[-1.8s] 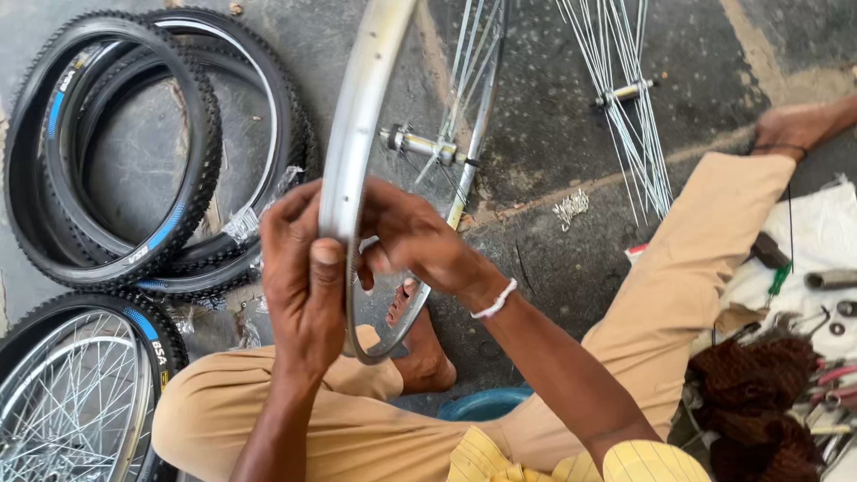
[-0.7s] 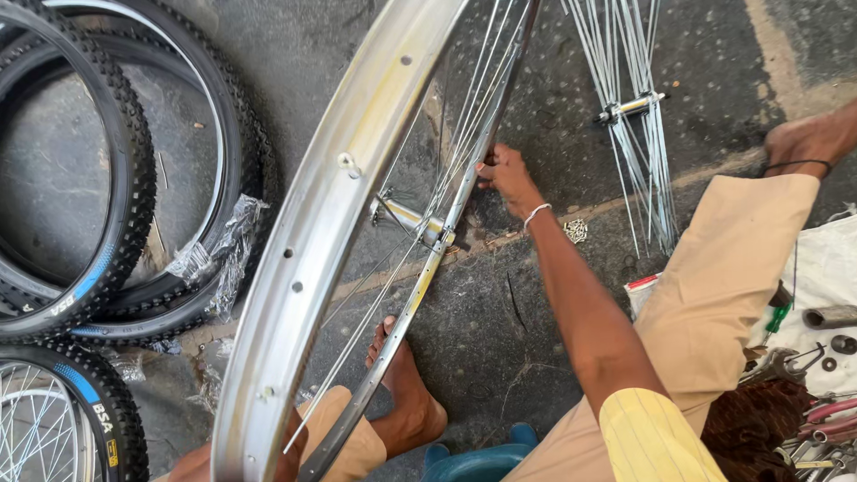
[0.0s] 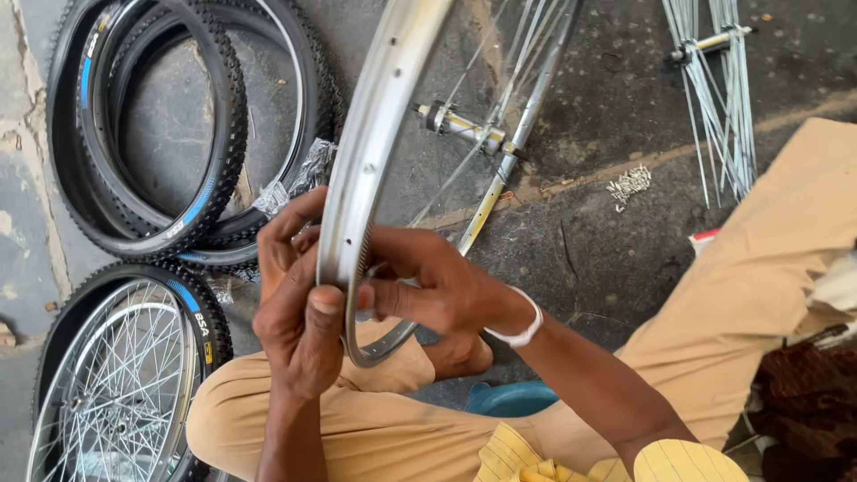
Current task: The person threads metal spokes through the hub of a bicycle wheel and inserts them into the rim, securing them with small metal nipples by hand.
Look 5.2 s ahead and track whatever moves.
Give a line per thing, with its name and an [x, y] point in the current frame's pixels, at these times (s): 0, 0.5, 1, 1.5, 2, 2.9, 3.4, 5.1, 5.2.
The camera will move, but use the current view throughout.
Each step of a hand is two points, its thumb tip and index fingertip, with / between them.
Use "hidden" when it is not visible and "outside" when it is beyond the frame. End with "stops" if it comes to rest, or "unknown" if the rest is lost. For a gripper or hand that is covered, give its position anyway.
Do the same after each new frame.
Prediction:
silver bicycle wheel rim with hub and spokes: [439, 129] [451, 146] [444, 155] [425, 125] [432, 123] [428, 131] [428, 135] [439, 139] [422, 150]
left hand: [330, 295]/[352, 234] [320, 291]/[344, 229] [303, 283]/[339, 228] [447, 149]/[444, 148] [434, 157]/[423, 141] [409, 162]/[403, 146] [403, 163]/[393, 176] [328, 292]/[322, 280] [330, 284]/[313, 274]
right hand: [368, 275]/[343, 262] [363, 269]/[327, 256] [383, 253]/[370, 218] [296, 84]/[341, 74] [276, 69]/[328, 56] [276, 111]/[316, 98] [277, 118]/[315, 98] unknown

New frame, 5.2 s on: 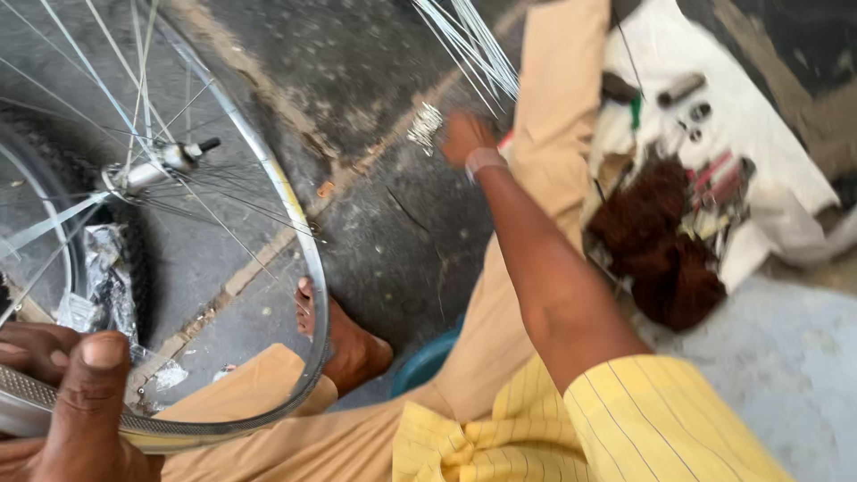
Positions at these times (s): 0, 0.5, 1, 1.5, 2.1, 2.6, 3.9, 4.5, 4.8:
silver bicycle wheel rim with hub and spokes: [147, 174] [73, 139] [94, 196] [48, 230] [35, 271] [75, 230] [81, 214] [101, 193] [66, 199]
left hand: [116, 354]/[86, 354] [95, 342]/[12, 369] [181, 306]/[130, 310] [187, 285]/[151, 278] [186, 295]/[147, 269] [78, 329]/[107, 290] [3, 388]/outside outside outside
right hand: [448, 134]/[450, 122] [442, 151]/[449, 143] [439, 153]/[450, 146] [189, 185]/[176, 174] [101, 343]/[3, 312] [157, 259]/[147, 269] [116, 340]/[71, 323] [94, 349]/[44, 344] [235, 226]/[236, 200]

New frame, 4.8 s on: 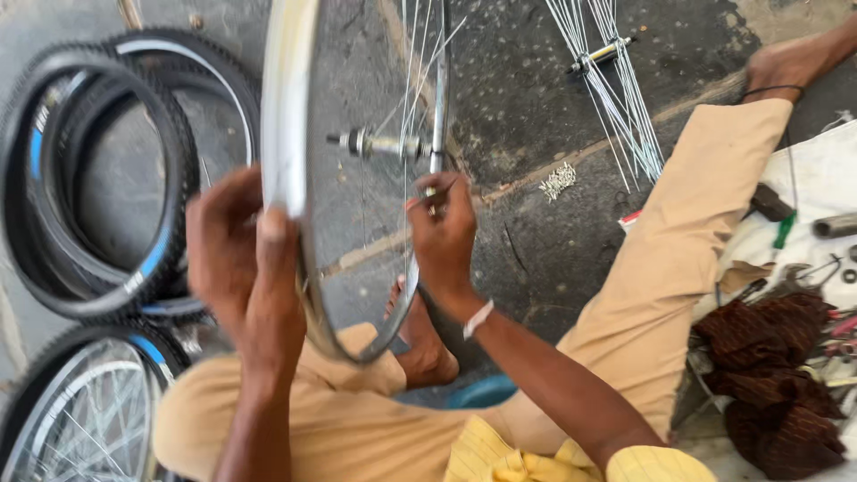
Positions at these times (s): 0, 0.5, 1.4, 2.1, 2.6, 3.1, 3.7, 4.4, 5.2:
silver bicycle wheel rim with hub and spokes: [368, 145] [400, 137] [402, 134] [410, 120] [400, 122] [384, 149] [378, 176] [337, 188] [372, 194]
left hand: [283, 218]/[275, 188] [359, 224]/[384, 235] [430, 266]/[393, 232] [437, 265]/[399, 230] [407, 209]/[366, 193] [396, 244]/[366, 250] [429, 277]/[402, 258] [394, 286]/[385, 244] [258, 324]/[299, 332]
right hand: [407, 202]/[417, 182] [437, 156]/[429, 160] [425, 165]/[440, 150] [429, 188]/[446, 155] [488, 174]/[488, 160] [561, 198]/[572, 201] [544, 169]/[534, 168] [344, 271]/[331, 229] [468, 170]/[470, 169]

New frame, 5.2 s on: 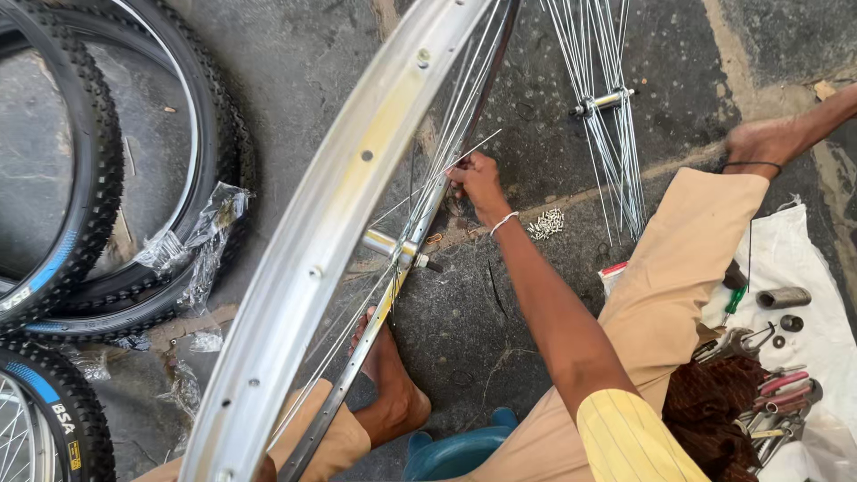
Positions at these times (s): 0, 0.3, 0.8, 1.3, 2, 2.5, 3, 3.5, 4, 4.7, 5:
silver bicycle wheel rim with hub and spokes: [368, 241] [374, 255] [371, 249] [375, 250] [378, 254] [409, 263] [396, 250] [399, 253] [399, 250] [444, 186] [396, 178]
left hand: [223, 465]/[274, 436] [223, 463]/[279, 434] outside/[297, 464] [183, 438]/[209, 431] [149, 464]/[202, 434] outside/[207, 413] outside/[217, 417] [225, 479]/[212, 408] [221, 478]/[198, 348] [493, 268]/[430, 218] [429, 285]/[360, 258]
right hand: [448, 170]/[450, 168] [463, 157]/[459, 152] [513, 206]/[502, 205] [284, 373]/[300, 344] [289, 389]/[306, 356] outside/[264, 448] [285, 442]/[253, 430] [285, 459]/[255, 434] [333, 432]/[221, 372] [585, 211]/[594, 207] [543, 202]/[542, 187]

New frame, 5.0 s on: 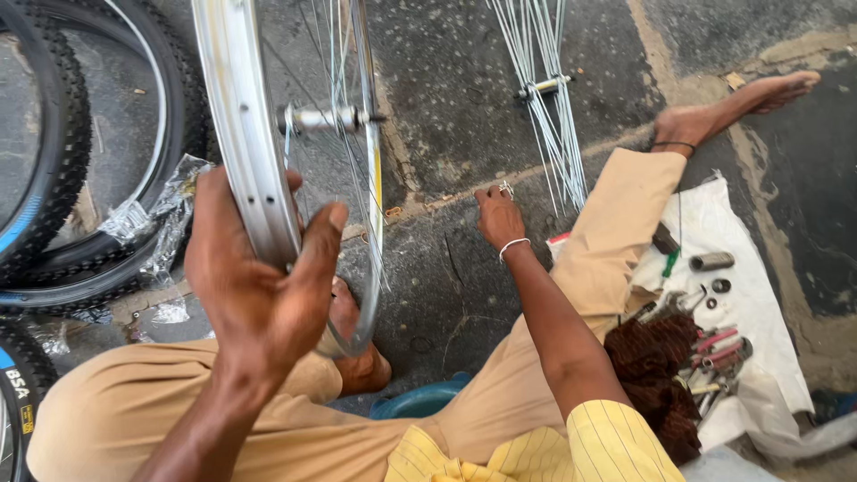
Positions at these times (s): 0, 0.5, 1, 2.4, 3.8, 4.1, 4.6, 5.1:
silver bicycle wheel rim with hub and spokes: [305, 120] [307, 143] [308, 143] [305, 176] [331, 150] [325, 153] [335, 120] [331, 122]
left hand: [335, 204]/[281, 178] [377, 226]/[335, 199] [383, 225]/[337, 178] [375, 243]/[358, 208] [231, 294]/[220, 246] [223, 298]/[206, 247] [257, 192]/[240, 175] [233, 175]/[253, 175]
right hand: [486, 213]/[484, 200] [473, 209]/[477, 194] [506, 138]/[497, 133] [375, 202]/[378, 140] [261, 294]/[241, 266] [257, 303]/[234, 263] [149, 62]/[192, 24] [160, 72]/[212, 62]

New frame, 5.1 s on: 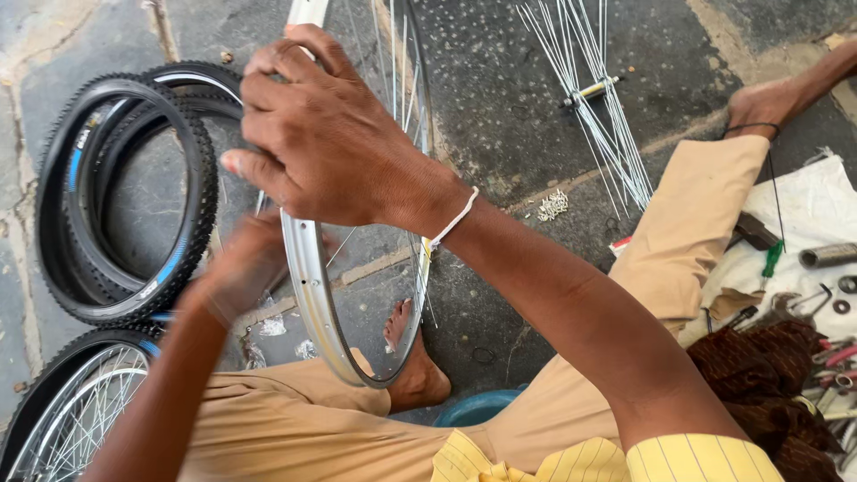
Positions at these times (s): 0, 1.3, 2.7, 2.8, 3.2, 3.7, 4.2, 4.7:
silver bicycle wheel rim with hub and spokes: [359, 174] [376, 162] [346, 172] [342, 174] [346, 192] [327, 209] [346, 201] [383, 174]
left hand: [305, 217]/[323, 216] [414, 278]/[370, 232] [384, 254]/[353, 244] [388, 253]/[359, 244] [405, 247]/[385, 230] [395, 254]/[373, 208] [327, 256]/[326, 225] [310, 260]/[309, 229]
right hand: [231, 157]/[271, 142] [413, 224]/[413, 208] [548, 215]/[549, 206] [539, 202]/[542, 195] [369, 226]/[353, 217] [352, 253]/[321, 225] [364, 251]/[343, 244] [337, 267]/[311, 248]

